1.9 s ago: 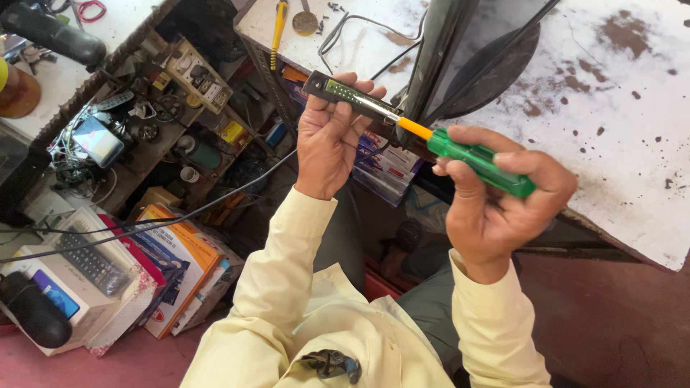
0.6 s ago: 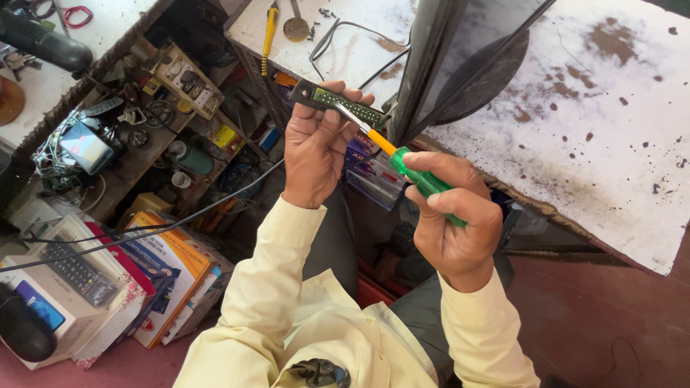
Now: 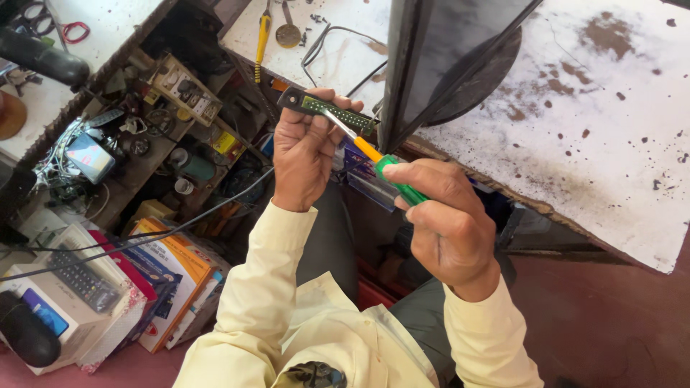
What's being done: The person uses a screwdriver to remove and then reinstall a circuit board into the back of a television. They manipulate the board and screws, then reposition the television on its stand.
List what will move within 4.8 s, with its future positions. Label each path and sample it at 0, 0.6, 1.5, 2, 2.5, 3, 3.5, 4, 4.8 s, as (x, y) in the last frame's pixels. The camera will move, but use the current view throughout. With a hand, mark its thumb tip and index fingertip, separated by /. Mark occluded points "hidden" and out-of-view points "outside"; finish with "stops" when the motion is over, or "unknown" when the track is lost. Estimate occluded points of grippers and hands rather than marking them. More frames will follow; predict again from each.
green-handled screwdriver: (384, 164) (419, 152) (480, 152) (482, 152) (546, 161) (530, 180) (459, 182) (444, 179) (443, 182)
narrow black button circuit board: (328, 113) (350, 97) (379, 95) (383, 96) (381, 94) (373, 90) (350, 90) (346, 93) (346, 96)
left hand: (323, 116)/(327, 95) (345, 100)/(345, 77) (376, 97)/(379, 74) (380, 97)/(383, 75) (377, 95)/(378, 70) (368, 88)/(373, 59) (344, 86)/(349, 64) (339, 98)/(345, 78) (342, 99)/(347, 80)
right hand: (408, 190)/(421, 204) (411, 191)/(439, 183) (471, 194)/(501, 188) (475, 192)/(501, 187) (533, 200)/(582, 202) (533, 207)/(576, 206) (463, 204)/(495, 204) (446, 207)/(479, 208) (445, 207)/(475, 209)

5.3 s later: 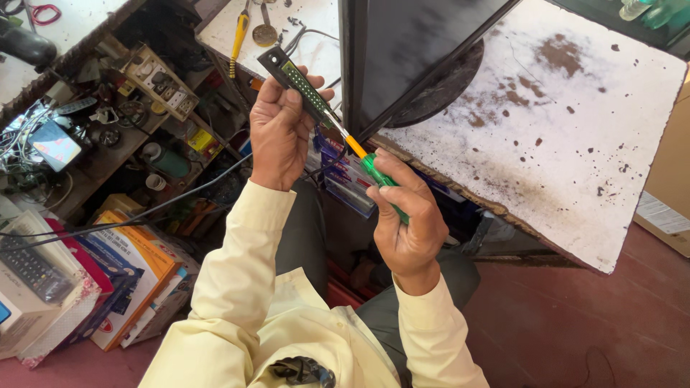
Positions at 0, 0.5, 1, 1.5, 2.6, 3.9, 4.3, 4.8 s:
green-handled screwdriver: (367, 162) (368, 162) (375, 153) (376, 152) (598, 207) (577, 230) stops
narrow black button circuit board: (296, 85) (308, 79) (323, 71) (330, 77) (341, 125) (574, 179) stops
black flat-screen television on stand: (410, 48) (410, 48) (410, 48) (410, 48) (410, 48) (591, 47) (590, 43) (585, 42)
thick black power cable: (205, 185) (205, 185) (205, 185) (205, 185) (205, 185) (265, 133) (269, 127) (281, 143)
left hand: (296, 88)/(302, 71) (302, 84)/(306, 66) (315, 71)/(322, 51) (320, 77)/(331, 58) (358, 154)/(357, 122) (433, 73)/(434, 59) (457, 51)/(448, 42) (449, 59)/(443, 54)
right hand: (368, 187)/(390, 189) (386, 187)/(416, 191) (405, 183)/(434, 186) (406, 187)/(433, 191) (585, 164)/(620, 154) (679, 133)/outside outside (686, 145)/outside

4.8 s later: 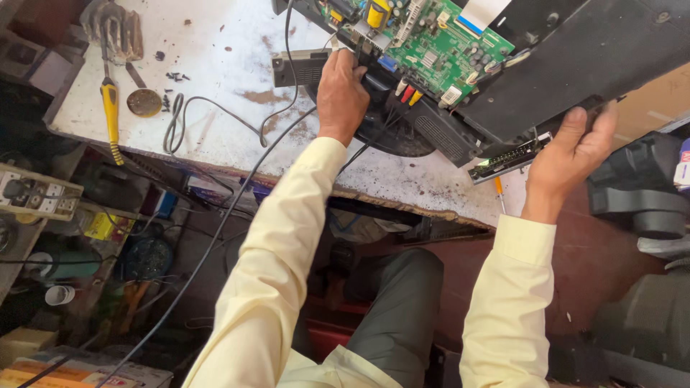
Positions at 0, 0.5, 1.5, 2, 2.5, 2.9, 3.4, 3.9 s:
black flat-screen television on stand: (496, 41) (489, 34) (464, 41) hidden hidden hidden hidden hidden
thick black power cable: (226, 216) (232, 216) (209, 258) (32, 335) outside outside outside hidden
left hand: (359, 67)/(353, 64) (361, 66)/(351, 64) (348, 119)/(342, 110) unknown
right hand: (578, 107)/(597, 87) (572, 103)/(584, 86) (559, 103)/(573, 86) unknown

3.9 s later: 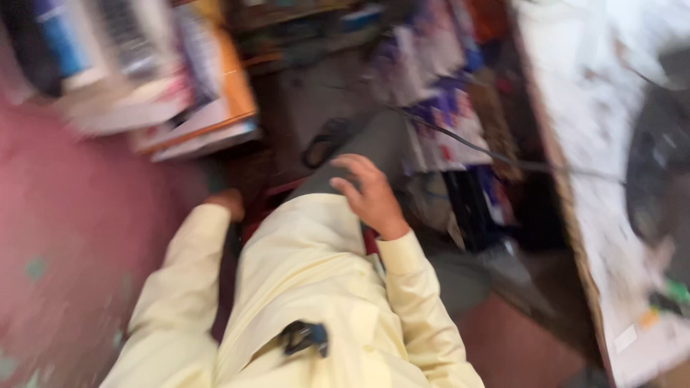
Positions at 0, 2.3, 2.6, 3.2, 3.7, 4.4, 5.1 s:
black flat-screen television on stand: hidden outside outside (617, 171) (616, 180) (587, 187) (642, 173)
left hand: (245, 213)/(239, 212) outside outside (588, 12)/(538, 38) (558, 49)/(524, 62) unknown
right hand: (335, 181)/(336, 161) outside outside outside outside/(683, 314) outside (638, 194)/(648, 192)

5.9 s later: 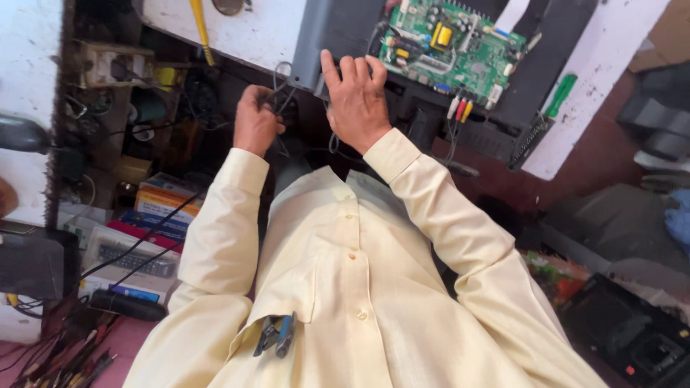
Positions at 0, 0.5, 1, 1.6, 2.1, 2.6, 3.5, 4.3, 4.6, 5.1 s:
narrow black button circuit board: (530, 140) (530, 140) (530, 140) (530, 140) (530, 140) (530, 140) (530, 140) (530, 140) (530, 140) (554, 159)
thin black looped wire: (280, 92) (271, 112) (342, 116) (342, 116) (342, 116) hidden hidden hidden hidden hidden
black rectangular speaker: (343, 95) (352, 99) (367, 95) (368, 92) stops
left hand: (269, 105)/(275, 94) (264, 131)/(266, 129) (331, 108)/(333, 73) (331, 97)/(339, 71) (338, 99)/(334, 52) (340, 104)/(322, 47) (337, 96)/(309, 37) (372, 102)/(376, 45) (418, 102)/(431, 73) (541, 154)/(558, 134)
right hand: (332, 105)/(326, 53) (329, 94)/(318, 59) (390, 119)/(401, 91) (392, 116)/(404, 83) (391, 115)/(407, 81) (537, 107)/(538, 104) (502, 151)/(518, 143) (589, 166)/(592, 164) (584, 176)/(589, 174) (551, 168)/(555, 175)

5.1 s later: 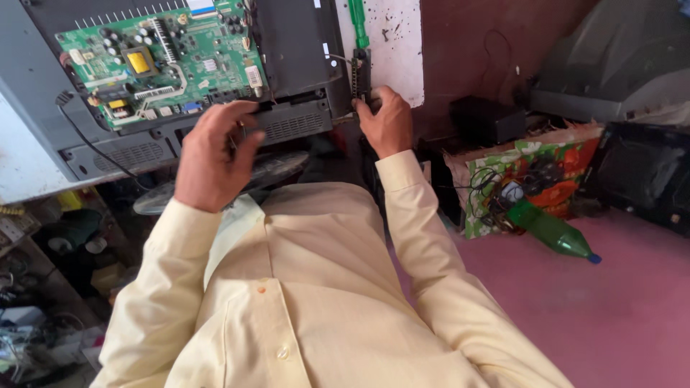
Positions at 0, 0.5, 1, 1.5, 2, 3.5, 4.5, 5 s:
narrow black button circuit board: (361, 83) (349, 49) (340, 35) (329, 30) (328, 36) (330, 39) (325, 35) (323, 32)
left hand: (259, 137)/(253, 107) (352, 50)/(349, 55) (326, 28)/(321, 37) (324, 35)/(312, 39) (325, 38)/(310, 40) (324, 46)/(315, 43) (333, 37)/(317, 46) (335, 36)/(313, 41)
right hand: (356, 99)/(370, 100) (353, 69)/(365, 52) (346, 57)/(352, 35) (331, 63)/(332, 37) (342, 49)/(344, 31) (337, 45)/(336, 28) (328, 74)/(340, 40) (331, 68)/(341, 41)

